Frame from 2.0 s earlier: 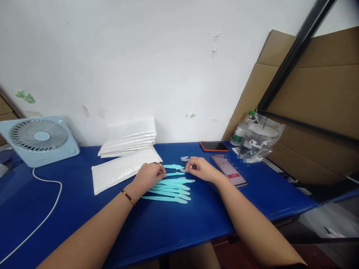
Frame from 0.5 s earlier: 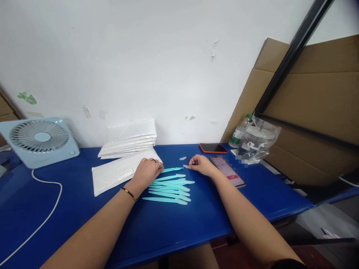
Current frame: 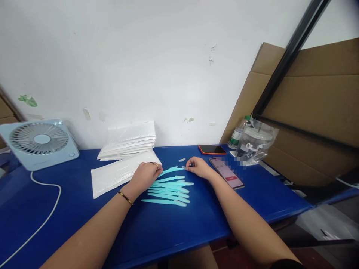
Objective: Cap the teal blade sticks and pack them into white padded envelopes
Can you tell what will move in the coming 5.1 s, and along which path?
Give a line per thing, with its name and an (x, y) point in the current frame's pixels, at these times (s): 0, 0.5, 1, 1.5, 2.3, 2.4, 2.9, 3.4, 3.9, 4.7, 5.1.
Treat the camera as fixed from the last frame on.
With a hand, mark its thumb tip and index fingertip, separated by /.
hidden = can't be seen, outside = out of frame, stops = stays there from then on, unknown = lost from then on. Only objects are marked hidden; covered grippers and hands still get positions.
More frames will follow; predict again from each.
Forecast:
bunch of teal blade sticks: (170, 192) (170, 192) (170, 192) (170, 192) (174, 194) (173, 197) (176, 177) (178, 188) (172, 189) (174, 187) (179, 174)
clear blade cap: (182, 160) (182, 160) (182, 160) (181, 168) hidden hidden hidden hidden hidden hidden hidden
left hand: (162, 169)/(160, 175) (162, 170)/(160, 176) (165, 172)/(163, 175) (162, 173)/(163, 174) (169, 209)/(171, 189) (167, 206)/(170, 198) (186, 182)/(183, 184) (179, 192)/(175, 186) (167, 189)/(167, 186) (167, 186)/(167, 185) (136, 177)/(139, 162)
right hand: (187, 169)/(188, 169) (187, 171)/(188, 170) (184, 168)/(183, 167) (183, 170)/(181, 169) (182, 208)/(174, 190) (184, 207)/(177, 198) (167, 181)/(167, 165) (177, 204)/(174, 181) (174, 201)/(175, 195) (174, 196)/(176, 189) (190, 180)/(190, 179)

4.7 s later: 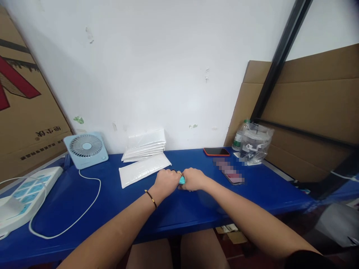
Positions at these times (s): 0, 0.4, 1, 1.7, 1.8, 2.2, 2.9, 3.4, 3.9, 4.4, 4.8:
white padded envelope: (144, 170) (144, 168) (167, 190) (171, 182) (173, 181) (166, 189) (164, 192) (170, 184) stops
bunch of teal blade sticks: (182, 180) (186, 170) (201, 170) (199, 173) (198, 174) (197, 180) (196, 192) (191, 201) (184, 202) (179, 204) hidden
left hand: (176, 178)/(176, 178) (152, 172)/(154, 161) (172, 187)/(174, 167) (175, 187)/(180, 165) (177, 186)/(184, 165) (189, 188)/(185, 177) (191, 203)/(186, 174) (165, 187)/(176, 182) (184, 208)/(178, 188) (176, 211)/(176, 188) (172, 201)/(173, 189)
right hand: (182, 186)/(184, 182) (195, 174)/(195, 174) (210, 174)/(211, 174) (207, 172)/(207, 172) (204, 172)/(201, 171) (196, 185)/(178, 165) (189, 171)/(183, 166) (198, 204)/(193, 199) (189, 206)/(182, 189) (183, 206)/(178, 190) (180, 201)/(176, 189)

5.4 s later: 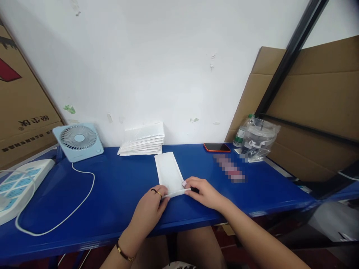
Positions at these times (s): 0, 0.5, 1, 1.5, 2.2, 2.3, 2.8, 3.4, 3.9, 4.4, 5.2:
white padded envelope: (169, 174) (167, 171) (167, 166) (182, 145) (180, 146) stops
white padded envelope: (144, 131) (144, 131) (144, 131) (144, 131) (140, 129) (134, 133) (134, 154) (148, 136) (131, 133) (128, 134) (124, 166)
bunch of teal blade sticks: hidden hidden hidden hidden hidden hidden hidden (175, 169) (173, 160) (173, 167) (184, 173)
left hand: (167, 197)/(169, 198) (163, 187)/(160, 194) (168, 173)/(167, 180) (162, 157)/(165, 164) (144, 147)/(152, 151) (132, 146)/(146, 147) (130, 147)/(135, 146) (165, 140)/(157, 130) (147, 135)/(141, 127) (142, 142)/(135, 132) (185, 183)/(184, 170)
right hand: (187, 192)/(186, 193) (177, 194)/(175, 188) (179, 176)/(176, 174) (193, 144)/(196, 144) (156, 128)/(160, 129) (156, 132)/(157, 131) (170, 164)/(164, 164) (177, 156)/(171, 158) (178, 152)/(179, 161) (183, 156)/(185, 163) (193, 160)/(192, 160)

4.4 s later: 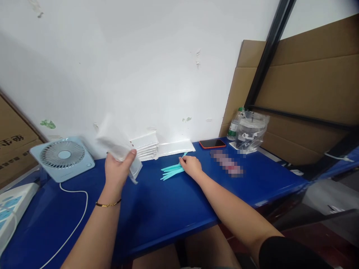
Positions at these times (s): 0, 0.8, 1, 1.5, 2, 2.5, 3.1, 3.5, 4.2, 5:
white padded envelope: (118, 146) (118, 184) stops
bunch of teal blade sticks: (172, 171) (184, 176) (187, 182) (181, 189) stops
teal blade stick: hidden (182, 163) (185, 162) (174, 162) stops
teal blade stick: hidden hidden hidden hidden (176, 178) (173, 178) (174, 175) (174, 168) (173, 168) hidden
left hand: (136, 152)/(126, 142) (186, 186)/(184, 173) (185, 188)/(187, 178) (170, 168)/(171, 174) (169, 168)/(170, 165) (170, 172)/(167, 175) (171, 167)/(170, 166) (167, 170)/(168, 172) (168, 165)/(171, 166) (176, 176)/(174, 176)
right hand: (180, 158)/(184, 166) (191, 161)/(190, 161) (194, 162)/(194, 163) (182, 167)/(182, 166) (188, 167)/(188, 167) (191, 169)/(192, 168) (187, 172)/(187, 171) (192, 163)/(191, 164) (191, 172)/(191, 171) (188, 178)/(188, 174)

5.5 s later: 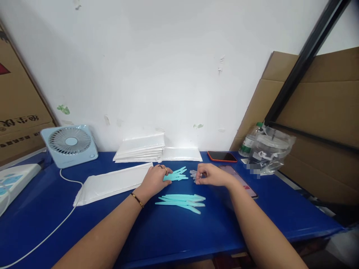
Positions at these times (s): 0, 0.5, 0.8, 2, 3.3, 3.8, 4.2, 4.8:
teal blade stick: hidden hidden hidden (186, 191) (180, 180) hidden hidden hidden
teal blade stick: hidden hidden (183, 203) (183, 203) (183, 203) (182, 180) (182, 178) hidden
left hand: (170, 180)/(172, 175) (177, 181)/(175, 185) (179, 190)/(178, 187) (180, 194)/(176, 193) (175, 185)/(172, 180) (177, 183)/(175, 184) (176, 177)/(173, 179) (173, 172)/(173, 176)
right hand: (198, 185)/(198, 182) (193, 182)/(193, 182) (197, 176)/(196, 175) (194, 188)/(192, 186) (196, 174)/(196, 170) (193, 181)/(193, 181) (195, 172)/(193, 171) (195, 166)/(193, 168)

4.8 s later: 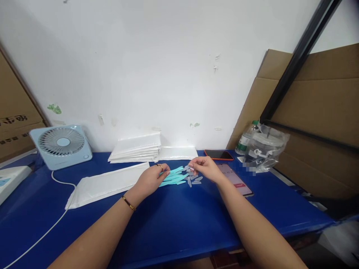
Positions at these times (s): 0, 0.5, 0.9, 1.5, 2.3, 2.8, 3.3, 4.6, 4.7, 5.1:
teal blade stick: (173, 178) (179, 179) (180, 179) (175, 197) stops
teal blade stick: hidden hidden hidden hidden (173, 180) (173, 180) (174, 181) (181, 193) stops
clear blade cap: (187, 167) (187, 173) (187, 179) (189, 198) stops
clear blade cap: hidden hidden hidden hidden (186, 177) (187, 178) (185, 180) (188, 195) stops
left hand: (168, 171)/(168, 175) (174, 181)/(173, 185) (176, 181)/(175, 186) (168, 181)/(167, 183) (160, 178)/(158, 180) (160, 178)/(158, 179) (162, 179)/(160, 180) (175, 192)/(177, 190) (177, 192)/(177, 192) (171, 184)/(170, 184)
right hand: (191, 165)/(189, 167) (188, 175)/(186, 175) (189, 181)/(187, 180) (193, 185)/(190, 184) (195, 184)/(191, 183) (193, 180)/(189, 179) (188, 182)/(187, 181) (189, 186)/(188, 186) (189, 187)/(189, 187) (190, 178)/(187, 177)

